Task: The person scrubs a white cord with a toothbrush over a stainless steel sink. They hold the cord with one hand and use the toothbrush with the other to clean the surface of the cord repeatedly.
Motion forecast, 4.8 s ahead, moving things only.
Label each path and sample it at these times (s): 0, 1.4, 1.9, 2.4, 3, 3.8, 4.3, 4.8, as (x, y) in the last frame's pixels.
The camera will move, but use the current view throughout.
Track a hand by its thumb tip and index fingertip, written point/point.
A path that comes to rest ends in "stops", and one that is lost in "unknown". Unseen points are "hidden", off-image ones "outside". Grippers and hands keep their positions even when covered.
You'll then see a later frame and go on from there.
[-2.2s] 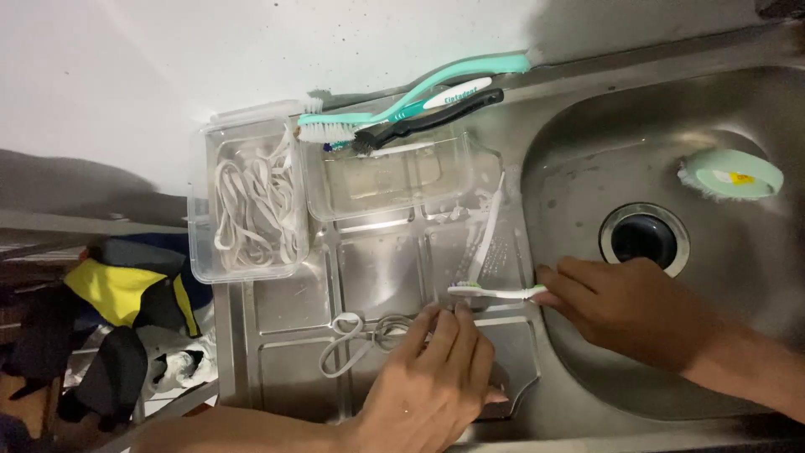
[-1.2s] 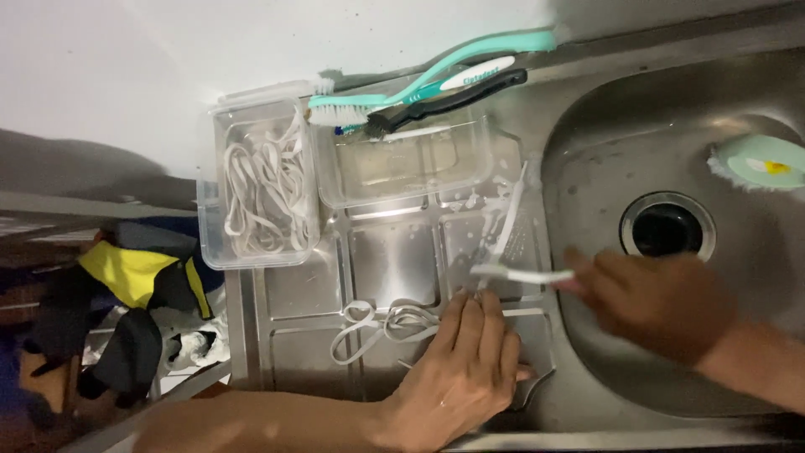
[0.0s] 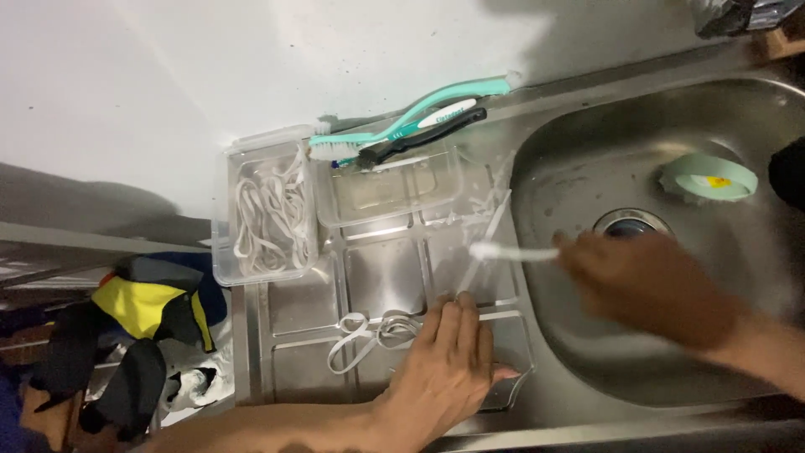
white and green toothbrush: (533, 254) (518, 275) (530, 251) (532, 228) (525, 233) (526, 236) (504, 296) (549, 178)
left hand: (525, 369)/(474, 322) (523, 381)/(465, 317) (528, 382)/(482, 320) (486, 352)/(482, 325) (535, 416)/(483, 331) (537, 396)/(484, 341) (528, 405)/(483, 335) (525, 423)/(487, 338)
right hand: (586, 277)/(559, 245) (535, 277)/(546, 260) (547, 258)/(561, 238) (553, 238)/(558, 211) (550, 239)/(554, 216) (573, 234)/(557, 225) (520, 299)/(525, 270) (567, 190)/(576, 173)

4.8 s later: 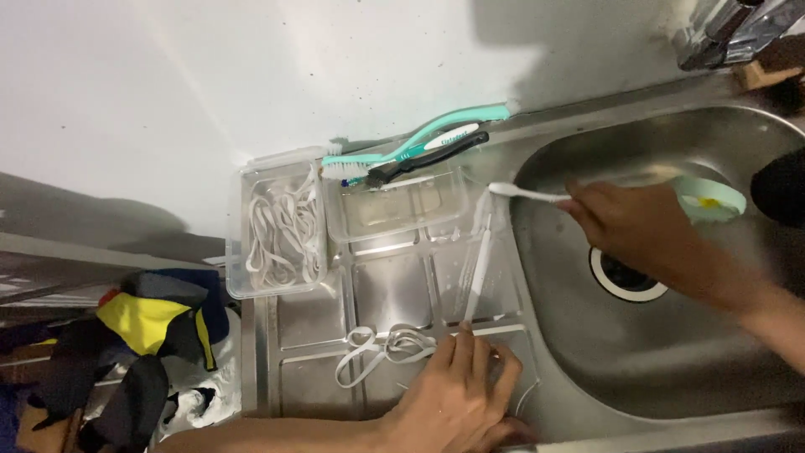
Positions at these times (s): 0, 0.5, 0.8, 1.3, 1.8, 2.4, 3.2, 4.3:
white and green toothbrush: (547, 198) (529, 273) (520, 309) (512, 318) (534, 269) (532, 272) (515, 316) (548, 222)
white flat cord: (413, 342) (412, 340) (415, 339) (412, 341) (410, 344) (411, 344) (414, 342) (446, 377)
left hand: (532, 436)/(493, 350) (533, 405)/(489, 352) (499, 374)/(486, 352) (518, 388)/(486, 358) (541, 429)/(486, 353) (527, 401)/(485, 362) (499, 381)/(489, 360) (466, 294)/(475, 287)
right hand: (564, 209)/(573, 193) (569, 272)/(552, 258) (550, 313)/(540, 292) (533, 323)/(530, 296) (576, 275)/(560, 256) (562, 284)/(559, 257) (533, 319)/(540, 298) (569, 236)/(561, 258)

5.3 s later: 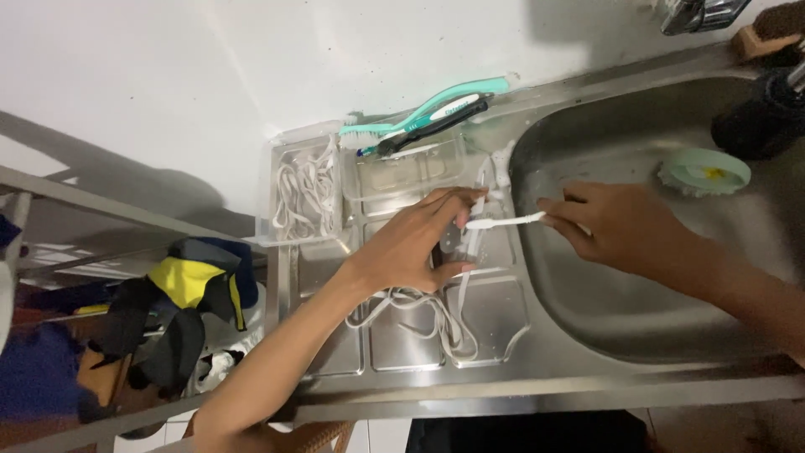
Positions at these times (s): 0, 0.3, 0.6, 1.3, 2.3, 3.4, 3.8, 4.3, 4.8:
white and green toothbrush: (521, 220) (522, 220) (526, 220) (519, 222) (516, 245) (524, 226) (522, 231) (513, 249) (522, 222)
left hand: (473, 266)/(459, 233) (474, 277)/(455, 232) (471, 273)/(456, 226) (473, 260)/(483, 188) (469, 270)/(481, 182) stops
right hand: (549, 222)/(545, 210) (553, 231)/(537, 205) (582, 209)/(547, 199) (565, 209)/(543, 206) (543, 240)/(544, 229) (556, 223)/(554, 211) (556, 227)/(550, 212) (541, 248)/(530, 230) (550, 223)/(544, 204)

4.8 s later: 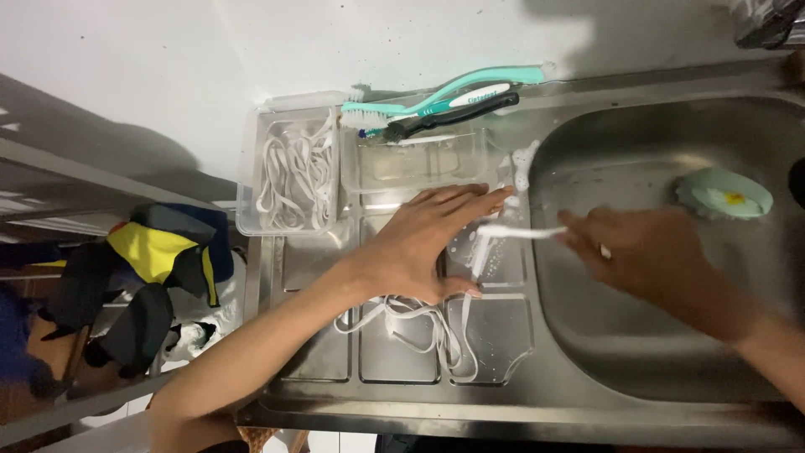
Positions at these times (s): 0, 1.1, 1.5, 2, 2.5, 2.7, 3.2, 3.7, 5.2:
white and green toothbrush: (536, 234) (540, 221) (548, 214) (526, 255) (558, 202) (544, 222) (541, 236) (521, 279) (588, 182)
left hand: (477, 300)/(508, 193) (481, 302)/(508, 187) (480, 303)/(506, 187) (476, 303)/(500, 185) (475, 302)/(503, 190) (460, 334)/(500, 193) (485, 309)/(511, 221) (482, 331)/(508, 213) (483, 342)/(512, 203)
right hand: (567, 239)/(562, 218) (569, 228)/(559, 224) (577, 223)/(575, 203) (571, 258)/(550, 240) (584, 217)/(580, 199) (581, 233)/(556, 209) (579, 237)/(564, 216) (543, 279)/(551, 256) (606, 193)/(626, 185)

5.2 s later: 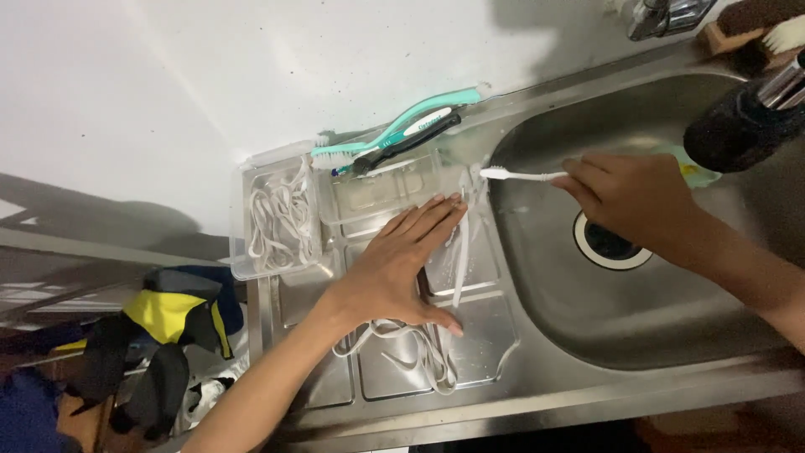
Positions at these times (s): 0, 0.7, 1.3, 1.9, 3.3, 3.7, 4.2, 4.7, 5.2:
white and green toothbrush: (538, 177) (526, 194) (526, 214) (512, 225) (510, 232) (507, 228) (504, 246) (509, 226) (507, 235)
white flat cord: (429, 341) (422, 329) (424, 328) (415, 331) (408, 335) (407, 333) (405, 332) (407, 336) (400, 335)
left hand: (462, 338)/(465, 207) (461, 267)/(480, 233) (455, 261)/(472, 229) (453, 263)/(458, 196) (461, 298)/(459, 198) (454, 301)/(455, 196) (454, 302)/(454, 196) (456, 309)/(455, 200) (432, 335)/(443, 200)
right hand: (556, 185)/(572, 174) (546, 197)/(559, 185) (540, 219)/(558, 199) (534, 229)/(541, 210) (544, 237)/(558, 247) (525, 235)/(545, 235) (525, 244)/(528, 238) (522, 230)/(525, 208) (520, 240)/(526, 224)

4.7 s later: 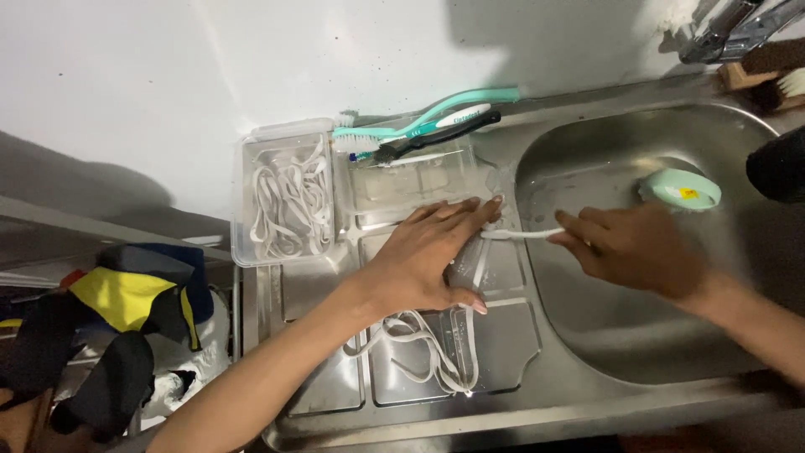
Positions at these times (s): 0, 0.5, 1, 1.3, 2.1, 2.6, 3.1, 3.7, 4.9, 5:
white and green toothbrush: (538, 234) (535, 243) (522, 260) (513, 292) (537, 226) (517, 284) (529, 257) (514, 280) (511, 293) (509, 294)
white flat cord: (436, 342) (435, 342) (443, 339) (442, 341) (460, 342) (475, 290) (485, 269) (474, 264) (479, 276) (477, 274)
left hand: (489, 317)/(498, 202) (470, 343)/(490, 201) (467, 353)/(488, 197) (467, 357)/(487, 199) (485, 305)/(464, 294) (434, 297)/(463, 296) (445, 285)/(465, 285) (442, 293)/(454, 318) (448, 299)/(462, 303) (454, 299)/(468, 317)
right hand: (552, 239)/(557, 218) (549, 250)/(556, 233) (556, 262)/(544, 252) (540, 292)/(538, 283) (563, 238)/(561, 224) (537, 295)/(549, 283) (567, 267)/(572, 266) (529, 289)/(546, 266) (537, 303)/(524, 286) (546, 307)/(527, 288)

